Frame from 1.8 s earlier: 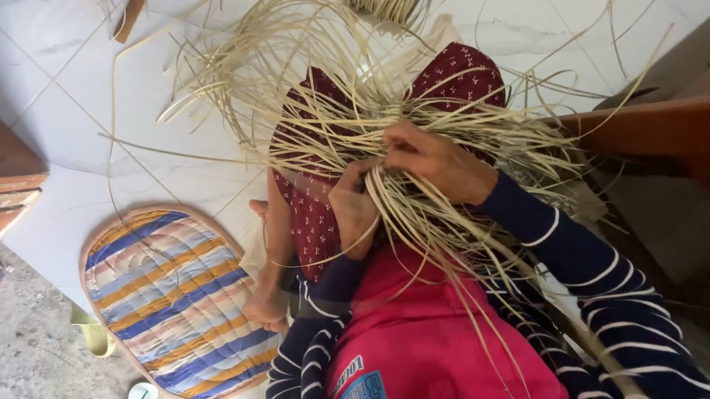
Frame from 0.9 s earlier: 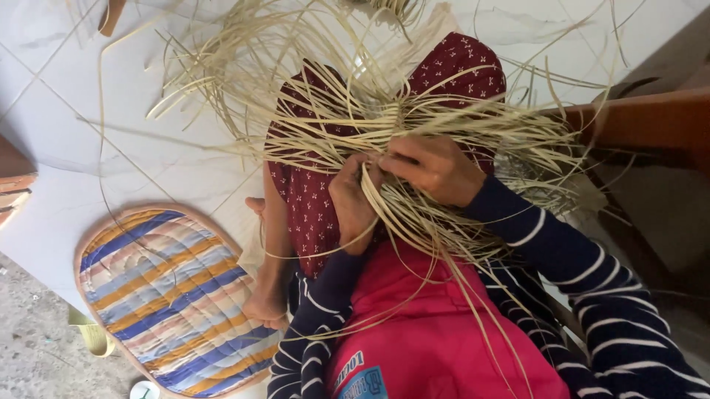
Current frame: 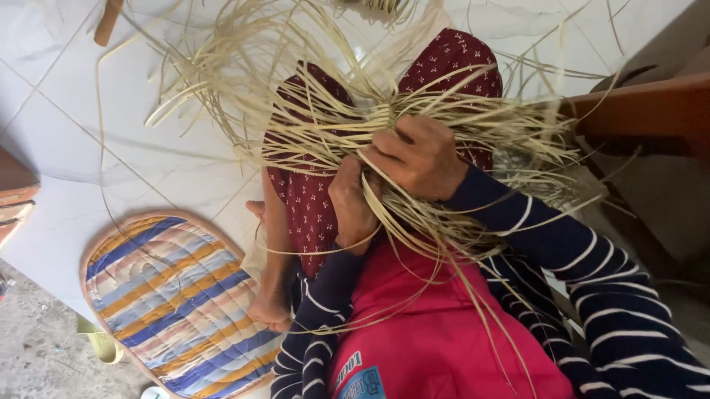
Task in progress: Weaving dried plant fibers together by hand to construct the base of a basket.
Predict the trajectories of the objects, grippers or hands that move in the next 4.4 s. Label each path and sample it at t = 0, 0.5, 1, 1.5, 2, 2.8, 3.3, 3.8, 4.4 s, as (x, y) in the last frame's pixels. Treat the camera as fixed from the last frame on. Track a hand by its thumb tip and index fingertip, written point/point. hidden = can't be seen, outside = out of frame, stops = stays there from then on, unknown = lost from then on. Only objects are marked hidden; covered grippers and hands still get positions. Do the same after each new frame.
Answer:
partly woven straw basket base: (379, 133) (376, 137) (378, 142) (387, 134) (363, 97) (323, 96) (338, 70) (329, 111) (336, 112)
left hand: (378, 161)/(377, 164) (362, 157)/(369, 162) (329, 109)/(331, 117) (164, 89)/(202, 112) (336, 124)/(349, 134) (322, 113)/(309, 107) (314, 115)/(325, 122) (246, 126)/(303, 115) (318, 145)/(310, 154)
right hand: (363, 149)/(378, 153) (392, 158)/(393, 152) (413, 231)/(420, 239) (541, 259)/(503, 227) (386, 169)/(369, 126) (322, 107)/(303, 104) (203, 167)/(151, 173) (323, 168)/(348, 116) (329, 172)/(348, 131)

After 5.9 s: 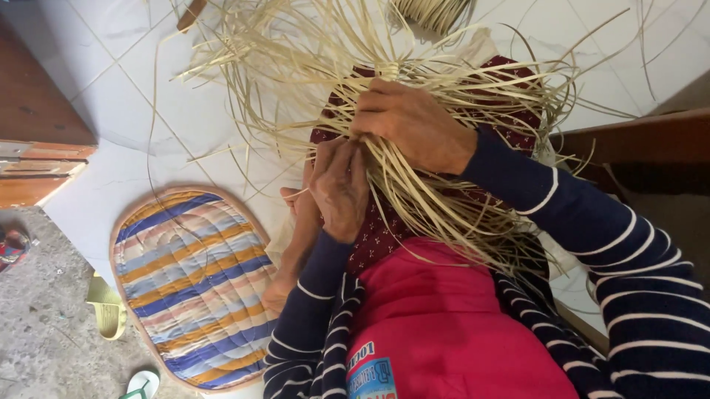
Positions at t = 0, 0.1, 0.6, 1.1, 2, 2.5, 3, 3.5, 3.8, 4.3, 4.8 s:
left hand: (358, 144)/(363, 146) (355, 147)/(362, 150) (351, 152)/(358, 140) (363, 149)/(359, 149) (363, 148)/(362, 147) (360, 154)/(358, 143) (361, 152)/(357, 146) (355, 159)/(352, 148) (357, 163)/(354, 153) (364, 160)/(362, 154) (357, 162)/(358, 160)
right hand: (355, 135)/(362, 132) (364, 141)/(367, 134) (372, 160)/(369, 150) (363, 141)/(357, 139) (368, 146)/(369, 149) (361, 148)/(362, 143) (371, 152)/(371, 160) (367, 159)/(366, 163) (368, 150)/(361, 155) (375, 160)/(367, 162) (372, 169)/(372, 167)

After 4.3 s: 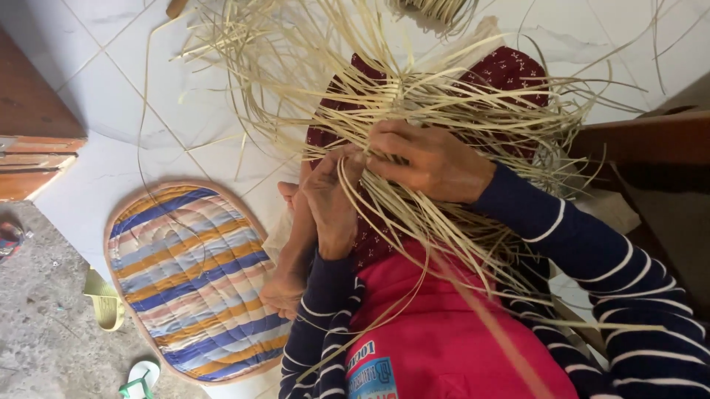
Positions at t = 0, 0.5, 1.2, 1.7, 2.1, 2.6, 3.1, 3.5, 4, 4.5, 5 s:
partly woven straw basket base: (388, 113) (388, 113) (392, 120) (390, 118) (392, 120) (385, 120) (384, 118) (376, 117) (374, 125) (362, 127) (360, 116)
left hand: (363, 156)/(361, 150) (356, 158)/(356, 156) (366, 158)/(371, 159) (372, 165)/(373, 166) (375, 163)/(378, 166) (367, 157)/(368, 159) (364, 155)/(367, 166) (355, 157)/(356, 155) (361, 150)/(344, 153) (89, 114)/(129, 115) (324, 121)/(337, 147)
right hand: (375, 157)/(366, 159) (372, 167)/(372, 164) (386, 165)/(374, 146) (373, 162)/(362, 147) (358, 173)/(378, 159) (388, 164)/(381, 162) (360, 145)/(371, 145) (381, 148)/(369, 120) (355, 188)/(354, 200) (422, 218)/(426, 219) (497, 247)/(455, 244)

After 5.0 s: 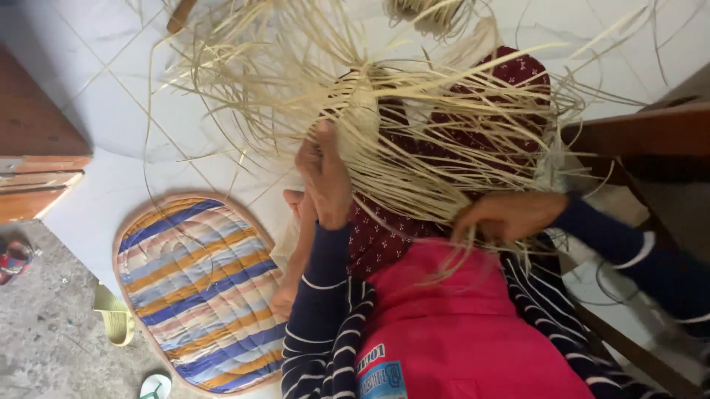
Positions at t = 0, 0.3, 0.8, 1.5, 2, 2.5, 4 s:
left hand: (324, 126)/(338, 152) (355, 125)/(348, 148) (362, 133)/(358, 120) (360, 117)/(358, 121) (329, 127)/(349, 137) (315, 169)/(331, 152) (343, 156)/(347, 161)
right hand: (500, 249)/(458, 247) (467, 192)/(432, 195) (376, 127)/(366, 122) (361, 111)/(367, 115) (254, 357)/(218, 355) (361, 173)/(394, 126) (371, 144)/(359, 149)

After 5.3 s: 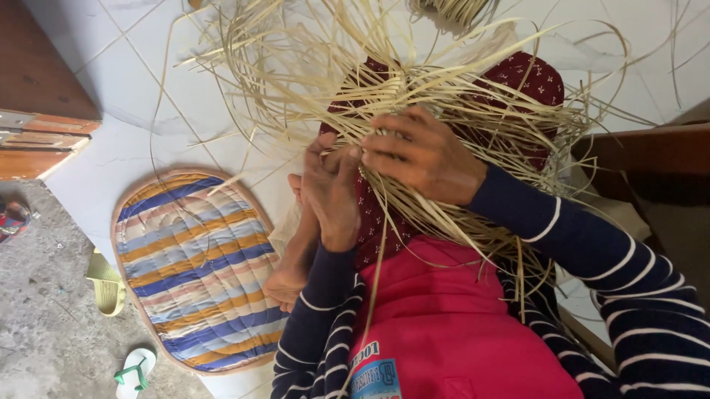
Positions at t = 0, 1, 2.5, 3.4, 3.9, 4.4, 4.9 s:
left hand: (353, 150)/(340, 138) (360, 159)/(359, 158) (363, 151)/(360, 150) (367, 153)/(363, 161) (352, 152)/(350, 155) (349, 160)/(348, 159) (376, 161)/(374, 155)
right hand: (375, 160)/(368, 154) (368, 148)/(352, 152) (370, 156)/(365, 150) (362, 149)/(360, 142) (382, 168)/(377, 154) (380, 159)/(373, 152) (364, 152)/(373, 150)

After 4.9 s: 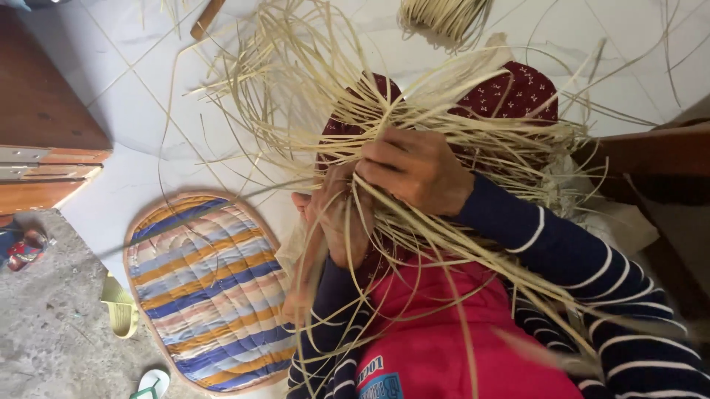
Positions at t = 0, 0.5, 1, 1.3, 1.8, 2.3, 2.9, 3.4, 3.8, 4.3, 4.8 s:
partly woven straw basket base: (379, 139) (371, 153) (369, 147) (355, 148) (352, 146) (355, 149) (362, 142) (374, 142) (374, 143) (378, 140) (380, 135)
left hand: (369, 179)/(367, 172) (332, 141)/(334, 142) (340, 146)/(343, 178) (325, 144)/(336, 162) (320, 149)/(324, 149) (328, 148)/(328, 150) (355, 149)/(349, 145) (343, 146)/(339, 137) (327, 149)/(335, 152) (393, 204)/(390, 210) (365, 171)/(360, 176)
right hand: (355, 173)/(364, 169) (386, 241)/(397, 239) (390, 244)/(393, 236) (562, 251)/(540, 261) (393, 180)/(379, 145) (400, 215)/(386, 195) (360, 148)/(359, 137) (264, 276)/(233, 251) (368, 196)/(398, 142) (380, 182)/(393, 160) (392, 191)/(399, 168)

